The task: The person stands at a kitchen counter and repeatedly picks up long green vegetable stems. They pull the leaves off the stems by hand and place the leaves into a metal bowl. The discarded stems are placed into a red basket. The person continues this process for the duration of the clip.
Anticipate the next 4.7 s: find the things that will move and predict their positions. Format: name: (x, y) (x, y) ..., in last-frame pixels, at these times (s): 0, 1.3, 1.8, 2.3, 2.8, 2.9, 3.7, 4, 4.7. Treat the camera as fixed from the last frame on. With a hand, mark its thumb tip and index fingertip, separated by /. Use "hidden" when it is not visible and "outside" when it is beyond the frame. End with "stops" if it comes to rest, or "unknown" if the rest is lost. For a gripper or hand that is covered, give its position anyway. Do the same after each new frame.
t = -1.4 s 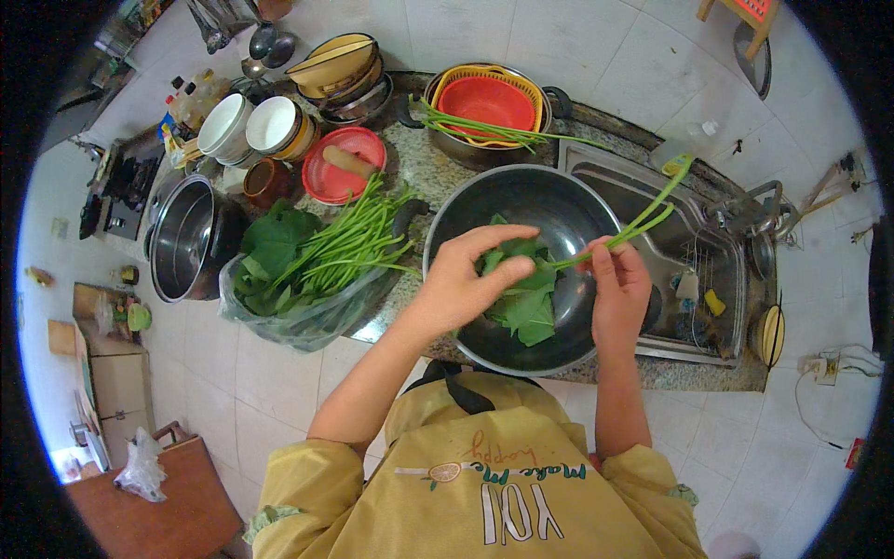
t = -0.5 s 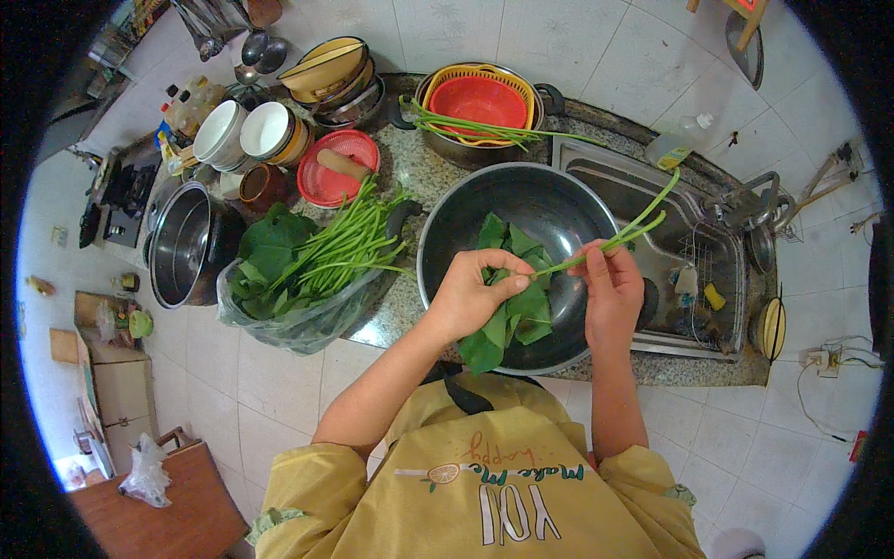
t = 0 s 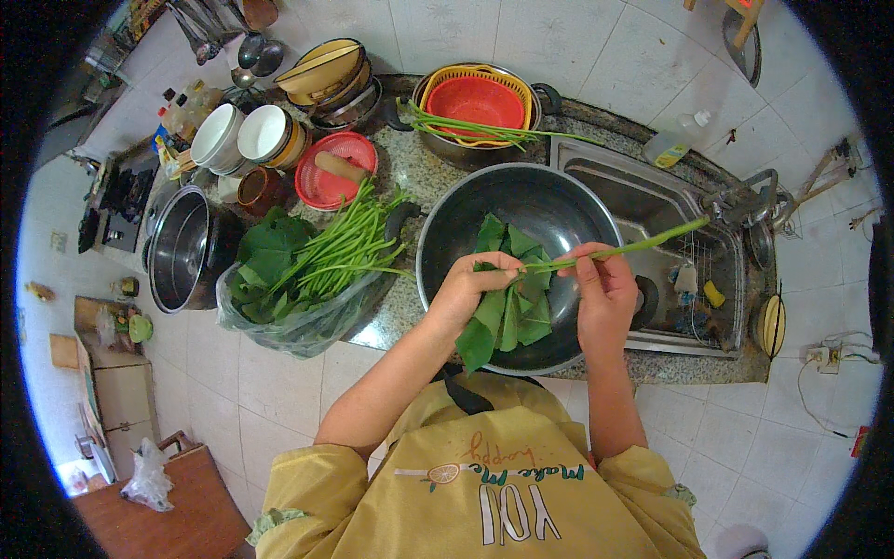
small bunch of green vegetable stems: (612, 252) (613, 235) (590, 193) (478, 129) (476, 131) (474, 132) hidden hidden hidden
bunch of leafy green vegetable stems: hidden hidden hidden hidden hidden hidden (310, 243) (277, 219) (359, 240)
left hand: (513, 274)/(521, 272) (509, 278)/(514, 245) (507, 284)/(506, 247) (426, 308)/(432, 296) (366, 300)/(370, 289) (349, 290)/(352, 277) (307, 248)/(307, 241) (269, 230)/(271, 217) (347, 254)/(348, 238)
right hand: (580, 257)/(575, 250) (597, 247)/(585, 243) (583, 221)/(580, 213) (487, 133)/(487, 124) (481, 138)/(485, 132) (481, 133)/(485, 128) (498, 214)/(496, 207) (465, 234)/(464, 226) (363, 243)/(361, 227)

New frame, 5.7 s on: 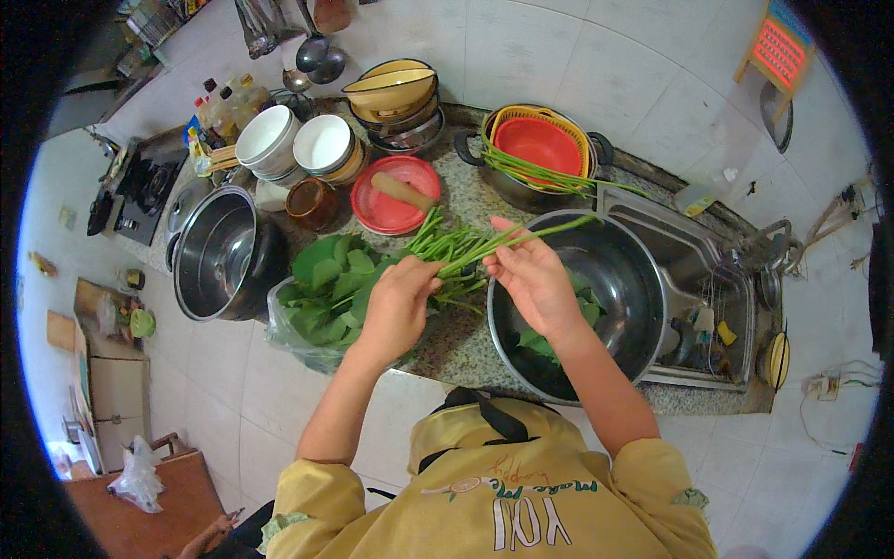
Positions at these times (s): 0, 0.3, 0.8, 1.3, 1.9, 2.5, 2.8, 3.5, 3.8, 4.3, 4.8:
bunch of leafy green vegetable stems: (450, 266) (492, 246) (618, 279) (709, 296) (729, 319) (728, 316) (722, 314) (718, 309) stops
left hand: (435, 282)/(440, 266) (480, 256)/(495, 258) (609, 285)/(617, 297) (621, 334)/(645, 280) (637, 342)/(667, 310) (655, 324)/(664, 322) (644, 375)/(676, 325) (648, 339)/(655, 329) (650, 343)/(656, 329) (652, 345)/(659, 324) (649, 332)/(651, 325)
right hand: (504, 247)/(494, 225) (525, 249)/(567, 204) (626, 263)/(616, 264) (716, 281)/(712, 280) (730, 306)/(726, 309) (713, 299)/(708, 308) (706, 295)/(700, 307) stops

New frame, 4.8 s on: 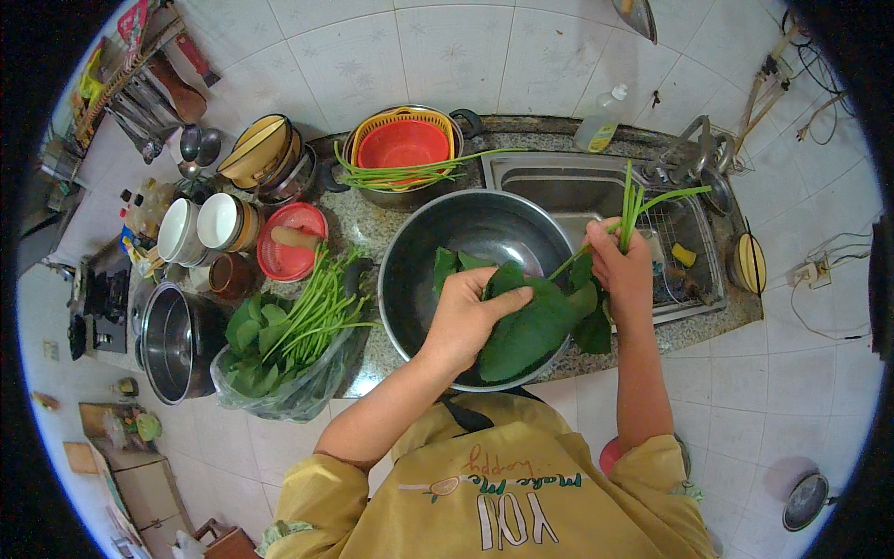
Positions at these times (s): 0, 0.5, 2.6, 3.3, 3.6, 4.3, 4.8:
bunch of leafy green vegetable stems: (619, 236) (621, 236) (620, 245) (605, 236) (573, 243) (567, 256) (563, 267)
left hand: (531, 296)/(534, 287) (531, 300)/(533, 296) (471, 273)/(462, 288) (528, 275)/(521, 274) (475, 266)/(469, 273) (488, 304)/(481, 271) (485, 285)/(486, 288)
right hand: (593, 226)/(593, 241) (591, 228)/(592, 236) (626, 207)/(603, 207) (596, 205)/(578, 204) (553, 237)/(545, 248) (541, 265)/(552, 254) (530, 278)/(544, 266)

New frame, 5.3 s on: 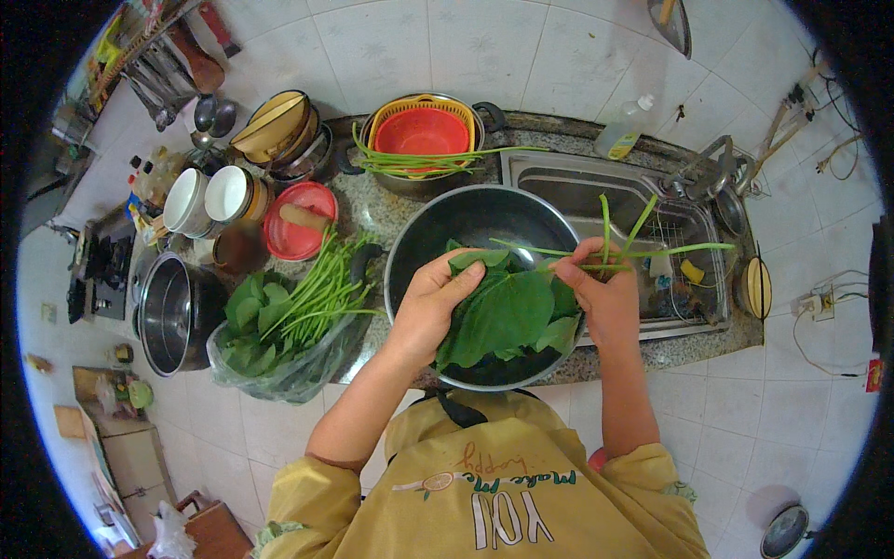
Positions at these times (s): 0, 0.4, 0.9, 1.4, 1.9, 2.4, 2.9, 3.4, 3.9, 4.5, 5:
bunch of leafy green vegetable stems: (590, 266) (586, 266) (637, 249) (643, 254) (668, 260) (702, 292) (702, 275) (656, 234) (651, 238) (657, 262) (633, 270)
left hand: (481, 261)/(498, 264) (496, 282)/(498, 268) (477, 279)/(505, 276) (488, 298)/(509, 296) (479, 290)/(496, 286) (584, 223)/(586, 215) (642, 221)/(633, 221) (578, 260)/(579, 249) (534, 280)/(539, 287) (477, 286)/(481, 272) (452, 276)/(449, 271)
right hand: (557, 270)/(572, 262) (553, 272)/(568, 266) (619, 244)/(634, 238) (628, 248)/(645, 242) (655, 253)/(667, 253) (709, 287)/(710, 289) (686, 269)/(693, 272) (634, 236)/(642, 230) (638, 234)/(646, 224) (668, 256)/(662, 251) (660, 253)/(653, 231)

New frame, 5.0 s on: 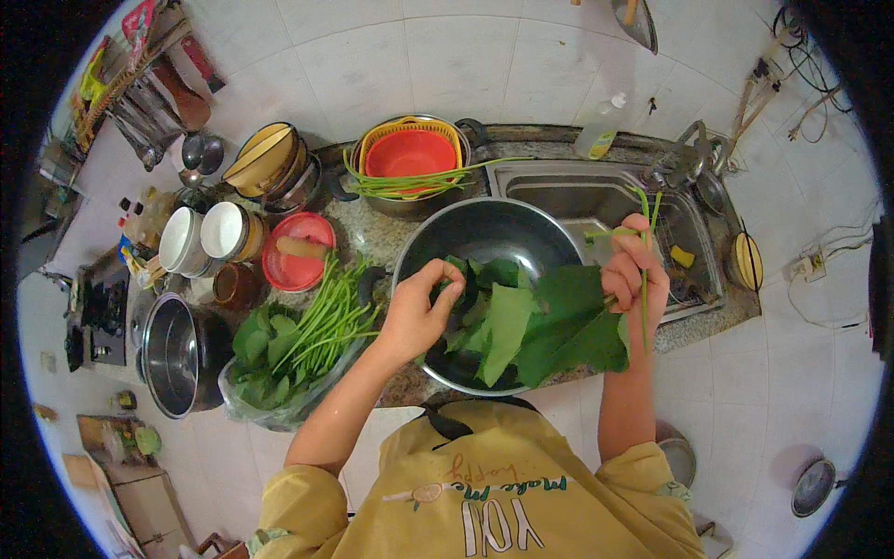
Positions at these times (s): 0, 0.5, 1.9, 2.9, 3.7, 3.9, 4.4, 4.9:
bunch of leafy green vegetable stems: (629, 259) (609, 251) (579, 249) (611, 245) (610, 238) (610, 237) (612, 237) (558, 278)
left hand: (458, 288)/(454, 284) (526, 331)/(513, 308) (523, 292)/(521, 277) (492, 303)/(526, 263) (518, 324)/(530, 309) (512, 324)/(528, 310) (516, 309)/(514, 301) (523, 289)/(512, 285)
right hand: (651, 239)/(641, 220) (631, 237)/(623, 232) (571, 237)/(558, 242) (621, 211)/(618, 217) (622, 217)/(606, 231) (621, 217)/(605, 232) (610, 218)/(592, 225) (533, 276)/(534, 268)

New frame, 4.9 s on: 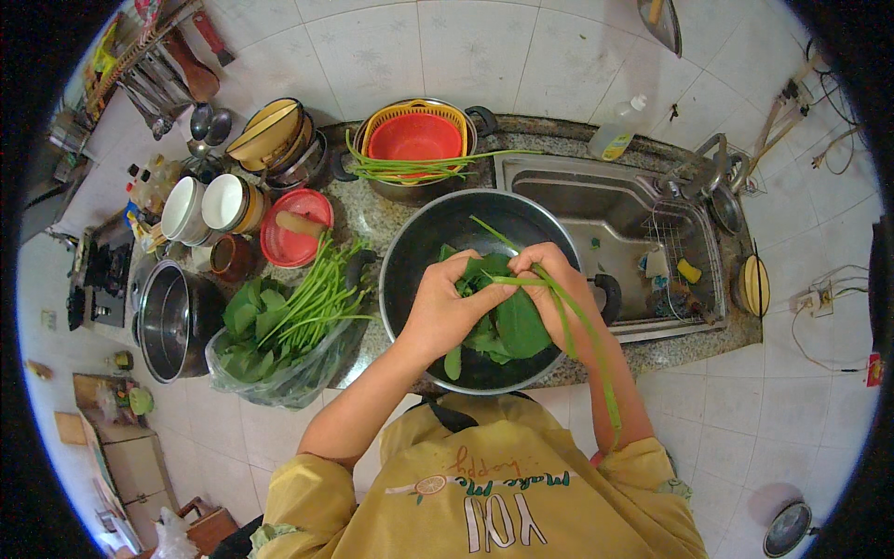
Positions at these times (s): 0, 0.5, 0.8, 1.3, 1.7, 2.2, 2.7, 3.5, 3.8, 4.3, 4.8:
bunch of leafy green vegetable stems: (548, 282) (577, 277) (571, 279) (555, 277) (584, 274) (565, 280) (578, 282) (587, 282) (594, 285) (570, 279) (603, 291)
left hand: (509, 290)/(499, 285) (499, 272)/(515, 284) (497, 278)/(505, 284) (496, 289)/(501, 289) (382, 227)/(389, 218) (458, 279)/(461, 255) (432, 305)/(449, 289) (432, 267)/(436, 261) (357, 231)/(366, 228) (438, 270)/(433, 269) (181, 345)/(214, 349)
right hand: (521, 278)/(523, 269) (536, 271)/(542, 265) (533, 275)/(536, 270) (526, 273)/(530, 270) (557, 270)/(560, 267) (545, 276)/(548, 268) (547, 275)/(560, 248) (554, 286)/(558, 250) (562, 286)/(565, 251) (539, 283)/(542, 248) (567, 290)/(574, 257)

